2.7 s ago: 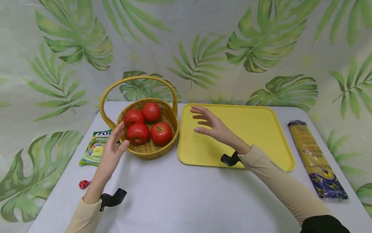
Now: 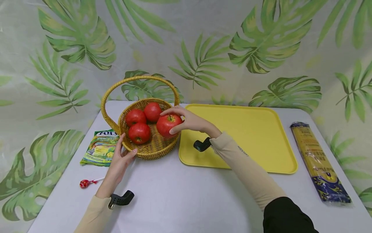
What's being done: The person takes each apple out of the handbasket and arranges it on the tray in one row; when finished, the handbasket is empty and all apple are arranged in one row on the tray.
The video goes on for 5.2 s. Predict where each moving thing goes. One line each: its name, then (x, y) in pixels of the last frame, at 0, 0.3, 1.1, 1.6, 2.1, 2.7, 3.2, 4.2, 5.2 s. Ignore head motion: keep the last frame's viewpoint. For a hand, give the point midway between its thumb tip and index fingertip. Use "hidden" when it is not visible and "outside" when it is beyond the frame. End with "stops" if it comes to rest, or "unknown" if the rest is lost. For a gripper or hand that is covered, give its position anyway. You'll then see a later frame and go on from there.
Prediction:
red apple: (169, 126) (185, 120) (201, 122) (195, 123) stops
red apple: (139, 133) (139, 133) (139, 133) (139, 133) (139, 133) (139, 133) (139, 133) (139, 135) (154, 126)
right hand: (168, 123) (184, 117) (199, 118) (194, 121) (195, 116) (181, 113) (149, 134) (140, 137) (158, 121)

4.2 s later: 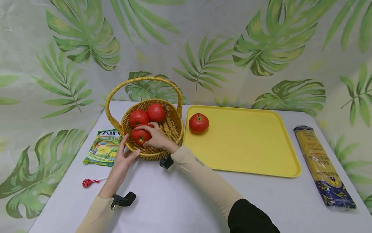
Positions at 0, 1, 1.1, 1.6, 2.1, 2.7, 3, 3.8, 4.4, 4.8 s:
red apple: (142, 135) (157, 126) (163, 125) (195, 121) (222, 123) (224, 127) stops
right hand: (143, 137) (162, 121) (167, 120) (199, 115) (226, 118) (229, 121) (228, 121) (226, 115) (180, 118) (161, 111)

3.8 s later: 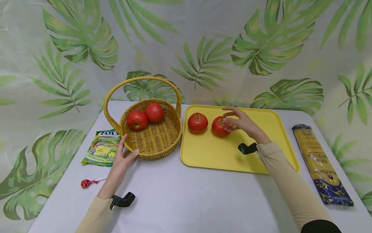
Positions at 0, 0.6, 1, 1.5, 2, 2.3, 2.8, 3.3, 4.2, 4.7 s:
red apple: (155, 113) (155, 113) (155, 113) (154, 112) (155, 113) (155, 114) (154, 113) (153, 116) (211, 119) (247, 120)
right hand: (225, 114) (179, 118) (160, 111) (156, 106) (158, 107) (158, 108) (157, 106) (154, 111) (209, 116) (247, 117)

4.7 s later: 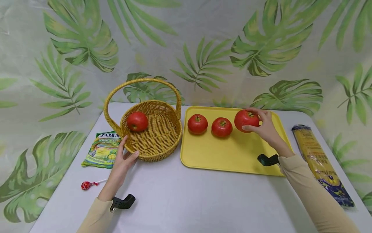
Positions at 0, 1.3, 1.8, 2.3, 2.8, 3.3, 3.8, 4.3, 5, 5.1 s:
red apple: (246, 121) (247, 132) stops
red apple: (137, 122) (137, 122) (137, 122) (137, 122) (137, 122) (137, 122) (136, 122) (138, 123) (144, 122) (146, 123)
right hand: (246, 118) (246, 129) (227, 119) (175, 122) (146, 118) (138, 118) (137, 121) (140, 120) (146, 114) (148, 115)

